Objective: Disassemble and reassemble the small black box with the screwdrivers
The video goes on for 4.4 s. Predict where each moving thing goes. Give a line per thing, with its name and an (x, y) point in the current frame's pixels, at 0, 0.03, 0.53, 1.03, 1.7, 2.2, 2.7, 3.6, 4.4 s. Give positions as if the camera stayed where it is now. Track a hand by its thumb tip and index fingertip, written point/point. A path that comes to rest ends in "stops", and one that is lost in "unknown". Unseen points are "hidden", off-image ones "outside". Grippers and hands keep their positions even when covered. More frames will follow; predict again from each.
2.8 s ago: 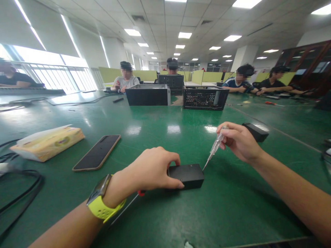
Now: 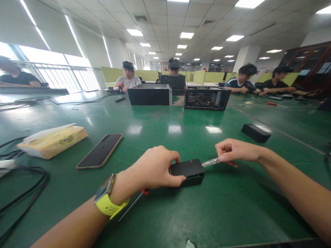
small black box: (187, 172) (187, 172) (187, 172) (185, 174) (190, 170) (280, 119) (251, 131) stops
small black box: (256, 133) (256, 133) (256, 133) (256, 133) (256, 133) (256, 133) (235, 132) (233, 133) (233, 133)
orange and black screwdriver: (146, 191) (146, 191) (144, 190) (142, 190) (145, 180) (141, 176) (144, 178) (143, 181) (143, 182)
thin clear-handled screwdriver: (211, 163) (211, 163) (208, 167) (227, 145) (204, 161) (299, 122) (262, 129) stops
left hand: (183, 180)/(177, 167) (183, 180)/(177, 167) (183, 181)/(176, 168) (183, 183)/(177, 167) (185, 165)/(174, 156) (176, 153)/(166, 153) (178, 156)/(168, 155) (178, 160)/(169, 159) (178, 161)/(169, 160)
right hand: (219, 160)/(225, 160) (219, 160)/(225, 160) (213, 166)/(214, 166) (217, 137)/(217, 138) (193, 178)/(190, 162) (278, 119)/(295, 127) (247, 128)/(257, 134) (247, 128)/(258, 129) (246, 128)/(257, 129)

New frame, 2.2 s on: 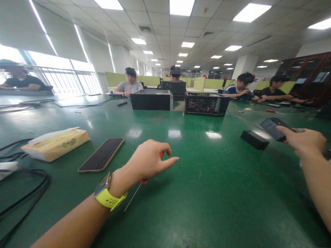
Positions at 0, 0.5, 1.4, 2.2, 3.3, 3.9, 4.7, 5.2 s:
small black box: (276, 128) (248, 139) (248, 139) (248, 138) (252, 139) stops
small black box: (255, 140) (235, 139) (233, 139) (233, 139) (231, 138) (184, 165) (187, 167) (188, 168)
orange and black screwdriver: (144, 180) (147, 182) (146, 185) (146, 186) (147, 187) (147, 189) (178, 181) (174, 173)
thin clear-handled screwdriver: (297, 130) (261, 136) (260, 137) (259, 137) (243, 139) (213, 149) (209, 150) (209, 150)
left hand: (178, 159)/(168, 158) (180, 161)/(170, 160) (180, 165)/(171, 164) (180, 166)/(171, 165) (181, 169)/(173, 165) (184, 186)/(177, 147) (196, 192)/(193, 183) (166, 138)/(166, 147)
right hand: (276, 127)/(293, 135) (247, 135)/(257, 142) (247, 135)/(257, 137) (246, 135)/(256, 136) (232, 142)/(240, 142) (210, 152)/(207, 148) (195, 164)/(189, 152) (178, 191)/(176, 187)

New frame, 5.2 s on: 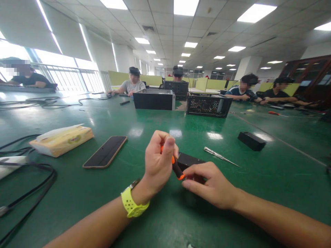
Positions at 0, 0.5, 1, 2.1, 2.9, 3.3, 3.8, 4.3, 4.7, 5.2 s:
small black box: (190, 165) (190, 165) (192, 175) (193, 175) (190, 172) (192, 172) (190, 172) (189, 171) stops
orange and black screwdriver: (177, 170) (209, 139) (214, 139) (212, 141) (196, 140) (201, 140) (202, 142) (200, 140) stops
left hand: (171, 136)/(171, 145) (188, 157)/(185, 141) (186, 183)/(185, 165) (195, 167)/(194, 142) (203, 133)/(200, 132) (209, 132)/(204, 132) (213, 137)/(201, 132) (206, 135)/(202, 128) (211, 132)/(204, 130) (205, 131)/(204, 128)
right hand: (181, 187)/(179, 183) (208, 151)/(208, 153) (211, 148)/(209, 152) (211, 147)/(204, 150) (200, 186)/(193, 163) (199, 182)/(200, 171) (198, 180)/(196, 167) (197, 176)/(197, 168) stops

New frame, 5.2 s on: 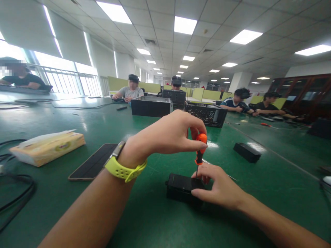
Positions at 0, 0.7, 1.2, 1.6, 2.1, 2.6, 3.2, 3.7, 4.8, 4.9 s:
left hand: (206, 147)/(204, 143) (210, 150)/(200, 144) (208, 151)/(201, 145) (208, 152)/(201, 145) (206, 150)/(203, 146) (207, 151)/(204, 147) (206, 152)/(202, 146) (208, 152)/(203, 147) (208, 148)/(213, 142) (211, 151)/(207, 143)
right hand: (195, 193)/(194, 184) (193, 193)/(195, 184) (194, 198)/(198, 185) (195, 198)/(201, 185) (196, 197)/(203, 184) (197, 190)/(203, 181) (195, 190)/(197, 178) (196, 191)/(198, 179) stops

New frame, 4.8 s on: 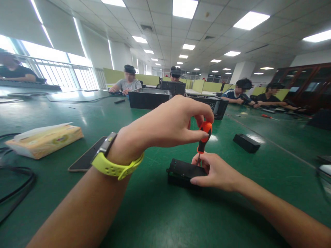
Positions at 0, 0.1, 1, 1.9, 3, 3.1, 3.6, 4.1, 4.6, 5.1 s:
left hand: (207, 135)/(213, 129) (210, 138)/(207, 131) (209, 134)/(209, 130) (205, 132)/(206, 128) (203, 132)/(210, 128) (201, 132)/(211, 127) (209, 135)/(207, 132) (202, 132)/(215, 127) (214, 131)/(211, 131) (200, 132)/(214, 125)

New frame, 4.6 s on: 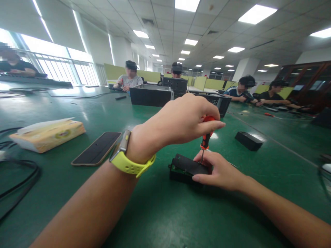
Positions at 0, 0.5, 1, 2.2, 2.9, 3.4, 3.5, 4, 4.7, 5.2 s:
orange and black screwdriver: (205, 141) (204, 140) (203, 140) (202, 139) (199, 140) (193, 142) (193, 142) (194, 143) (193, 145) (190, 146)
left hand: (221, 126)/(217, 126) (206, 127)/(220, 120) (213, 126)/(219, 121) (212, 126)/(214, 118) (216, 126)/(205, 125) (207, 129)/(197, 130) (208, 130)/(196, 131) (209, 131)/(197, 132) (203, 132)/(200, 131) (208, 131)/(191, 134)

